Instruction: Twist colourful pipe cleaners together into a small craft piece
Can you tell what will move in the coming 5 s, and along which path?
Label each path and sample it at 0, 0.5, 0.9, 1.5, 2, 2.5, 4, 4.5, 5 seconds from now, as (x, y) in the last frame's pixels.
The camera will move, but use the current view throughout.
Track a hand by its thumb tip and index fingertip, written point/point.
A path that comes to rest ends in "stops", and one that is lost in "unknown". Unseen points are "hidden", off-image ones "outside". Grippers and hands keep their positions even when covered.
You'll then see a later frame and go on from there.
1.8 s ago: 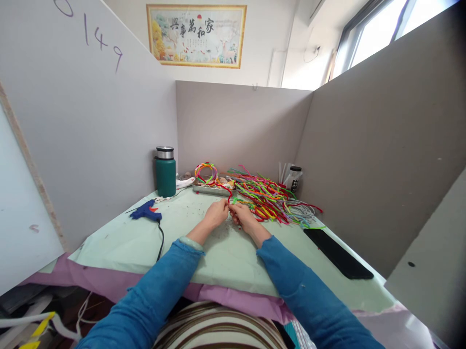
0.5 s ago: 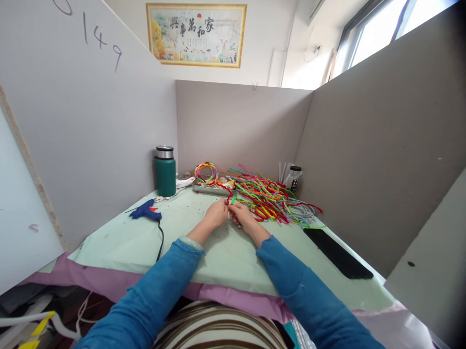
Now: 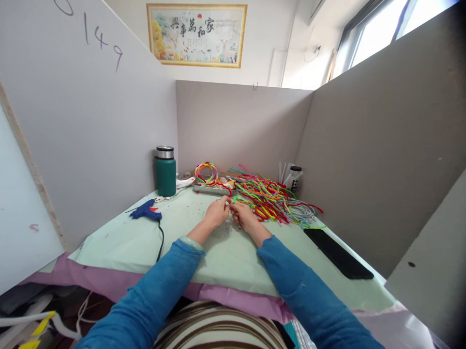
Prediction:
left hand: (227, 206)/(230, 203) (229, 207)/(231, 204) (230, 206)/(230, 205) (229, 206)/(229, 207) (228, 206)/(227, 209) stops

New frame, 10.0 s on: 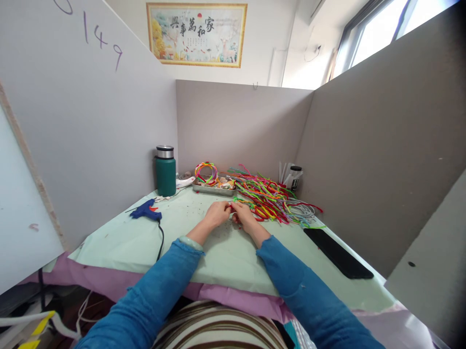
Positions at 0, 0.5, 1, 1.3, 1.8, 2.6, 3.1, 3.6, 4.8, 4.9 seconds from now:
left hand: (230, 208)/(231, 210) (230, 208)/(231, 211) (230, 209)/(232, 211) (230, 209)/(232, 211) (230, 210)/(231, 211) (231, 210)/(232, 210) (230, 208)/(231, 210) (229, 206)/(231, 208) (225, 202)/(225, 202) (225, 202)/(226, 202)

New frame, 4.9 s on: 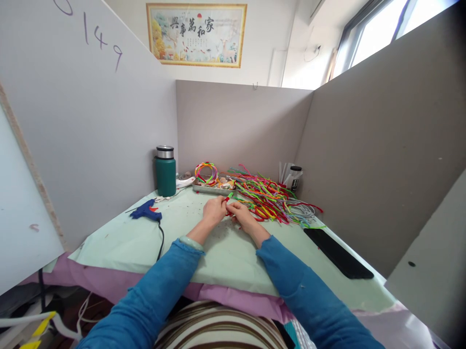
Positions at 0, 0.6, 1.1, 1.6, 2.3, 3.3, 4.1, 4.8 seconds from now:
left hand: (225, 202)/(226, 202) (225, 201)/(226, 201) (225, 201)/(225, 201) (227, 205)/(227, 204) (229, 205)/(228, 206) (227, 205)/(227, 205) (226, 198)/(226, 206) (227, 204)/(229, 212)
right hand: (227, 206)/(228, 211) (230, 203)/(232, 207) (230, 202)/(232, 206) (232, 200)/(236, 207) (231, 200)/(234, 208) (234, 197)/(230, 206) (228, 206)/(229, 209) (230, 209)/(232, 207)

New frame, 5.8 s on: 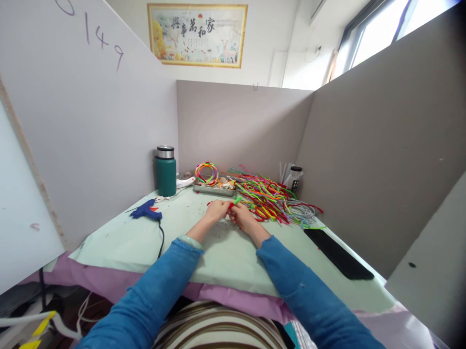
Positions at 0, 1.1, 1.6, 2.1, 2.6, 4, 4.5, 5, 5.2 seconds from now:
left hand: (229, 202)/(228, 215) (230, 201)/(231, 202) stops

